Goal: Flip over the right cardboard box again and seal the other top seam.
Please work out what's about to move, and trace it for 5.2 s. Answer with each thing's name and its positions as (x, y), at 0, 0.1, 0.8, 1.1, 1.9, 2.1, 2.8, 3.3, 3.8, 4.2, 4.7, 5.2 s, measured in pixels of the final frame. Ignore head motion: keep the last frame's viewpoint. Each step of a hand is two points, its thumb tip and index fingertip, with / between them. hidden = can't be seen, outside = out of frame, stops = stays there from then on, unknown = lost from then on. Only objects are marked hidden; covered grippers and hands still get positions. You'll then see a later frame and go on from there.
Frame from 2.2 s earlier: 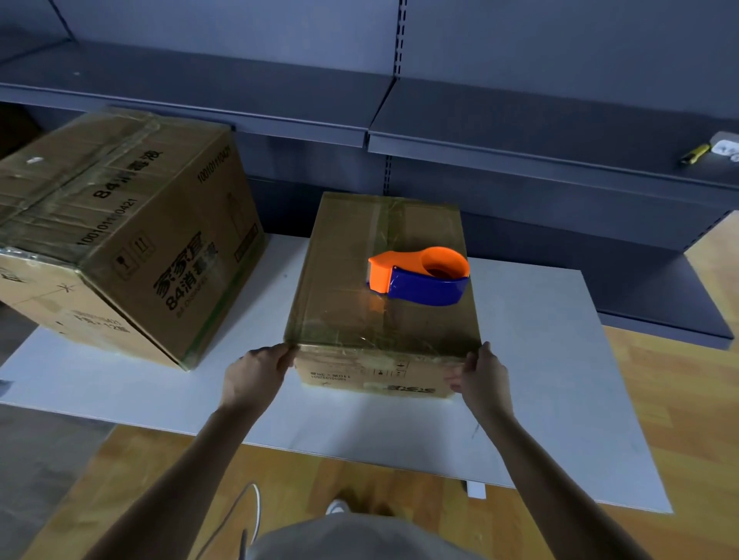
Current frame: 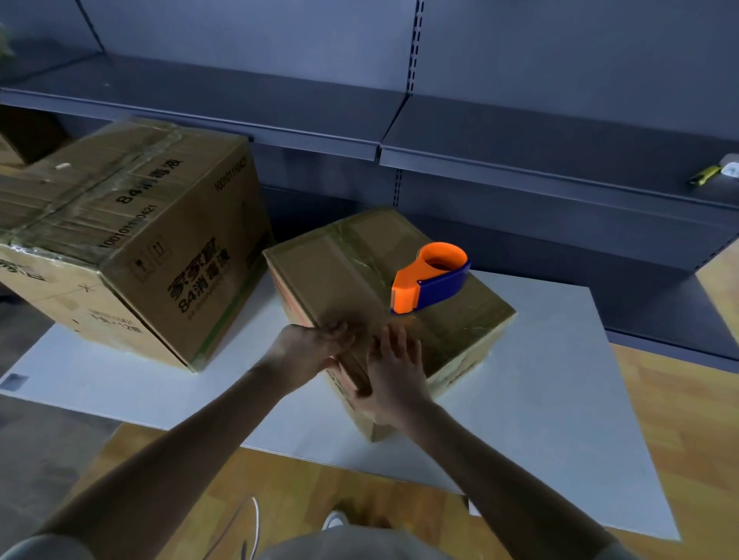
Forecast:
smaller brown cardboard box: (383, 312) (382, 318) (422, 346) (390, 329) (417, 330) (420, 329) (428, 314) stops
orange and blue tape dispenser: (431, 277) (431, 277) (431, 277) (431, 277) (431, 277) (431, 277) (431, 277) (348, 181) (386, 202) (413, 228) (467, 213) (433, 288)
right hand: (352, 388)/(373, 327) (395, 401)/(397, 338) (416, 403)/(425, 374) (463, 343)/(469, 308) (457, 354)/(456, 315) (454, 336)/(454, 312) (434, 285)/(434, 282) (350, 248)/(376, 265) (394, 269)/(399, 267) (419, 258)/(429, 270) (481, 278)/(470, 255) (448, 311)/(440, 315)

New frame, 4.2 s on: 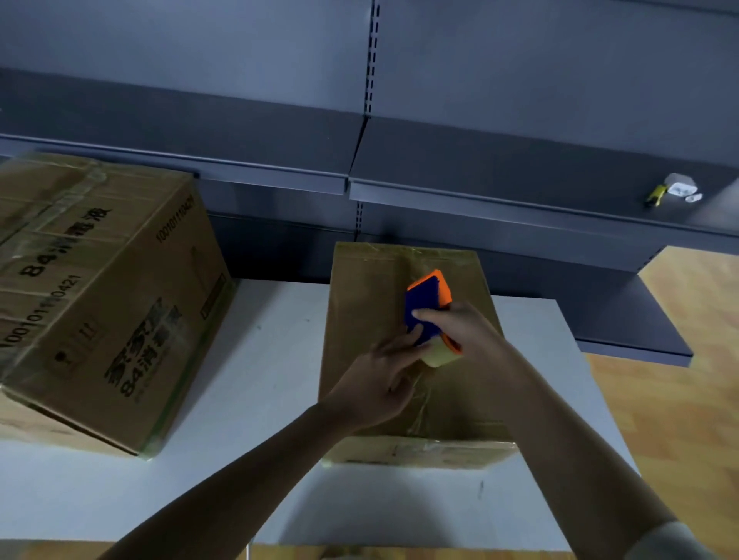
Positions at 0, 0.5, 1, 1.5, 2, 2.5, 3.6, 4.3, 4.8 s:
smaller brown cardboard box: (413, 352) (413, 352) (413, 352) (413, 352) (413, 352) (413, 352) (413, 352) (400, 359) (411, 356)
orange and blue tape dispenser: (431, 314) (483, 297) (446, 377) (410, 422) (449, 426) (486, 417) (501, 425) (438, 429) (530, 439)
left hand: (407, 372)/(431, 337) (403, 321)/(420, 326) (395, 324)/(401, 333) (325, 395)/(346, 407) (287, 410)/(287, 426) (268, 418)/(269, 437) (294, 416)/(296, 401) (329, 420)/(334, 392) (336, 420)/(334, 394)
right hand: (408, 306)/(419, 316) (490, 340)/(473, 312) (462, 385)/(444, 379) (418, 437)/(411, 432) (456, 438)/(451, 430) (489, 433)/(487, 417) (506, 436)/(500, 429) (442, 432)/(438, 430) (530, 442)/(533, 445)

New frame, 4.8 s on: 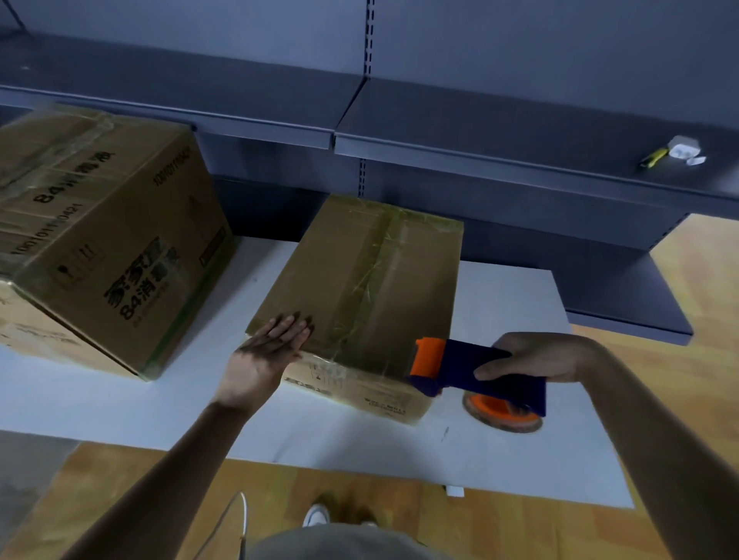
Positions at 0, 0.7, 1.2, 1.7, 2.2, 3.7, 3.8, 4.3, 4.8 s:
orange and blue tape dispenser: (480, 379) (493, 393) (516, 399) (528, 405) (469, 405) (405, 270) stops
left hand: (300, 348)/(304, 329) (382, 378)/(393, 353) (388, 364)/(388, 345) (370, 361)/(366, 328) (403, 384)/(423, 357) (286, 338)/(279, 309) (283, 345)/(281, 312) (279, 348)/(279, 312) (273, 360)/(268, 320)
right hand: (470, 372)/(480, 382) (494, 387)/(495, 392) (512, 389)/(516, 398) (511, 393)/(528, 405) (451, 392)/(460, 396) (451, 351)/(467, 384) (455, 356)/(467, 383) (453, 377)/(452, 384) (464, 334)/(465, 316)

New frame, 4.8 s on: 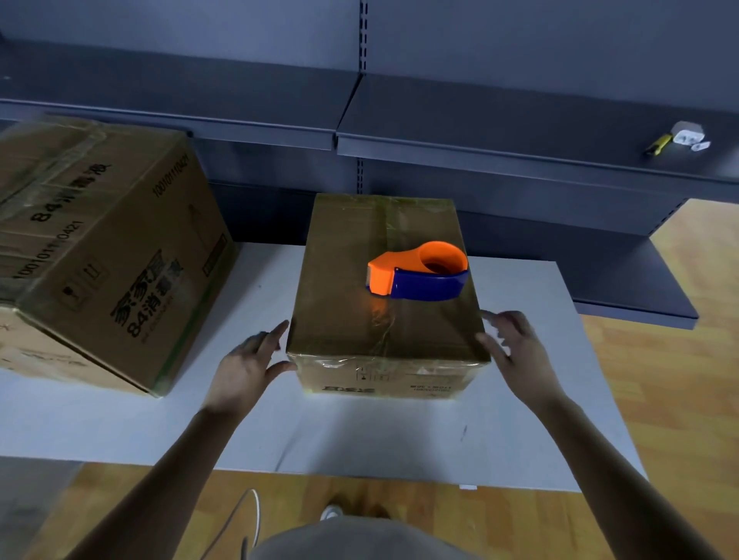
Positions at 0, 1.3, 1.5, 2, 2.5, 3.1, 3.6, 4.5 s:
left hand: (288, 370)/(281, 329) (388, 342)/(378, 316) (372, 364)/(379, 318) (374, 365)/(369, 307) (300, 351)/(308, 304) (283, 377)/(296, 325) (296, 376)/(298, 325) (372, 365)/(373, 316)
right hand: (482, 333)/(480, 314) (400, 359)/(394, 319) (392, 359)/(393, 320) (415, 360)/(402, 319) (462, 361)/(452, 318) (469, 367)/(449, 322) (457, 361)/(441, 319) (387, 361)/(387, 315)

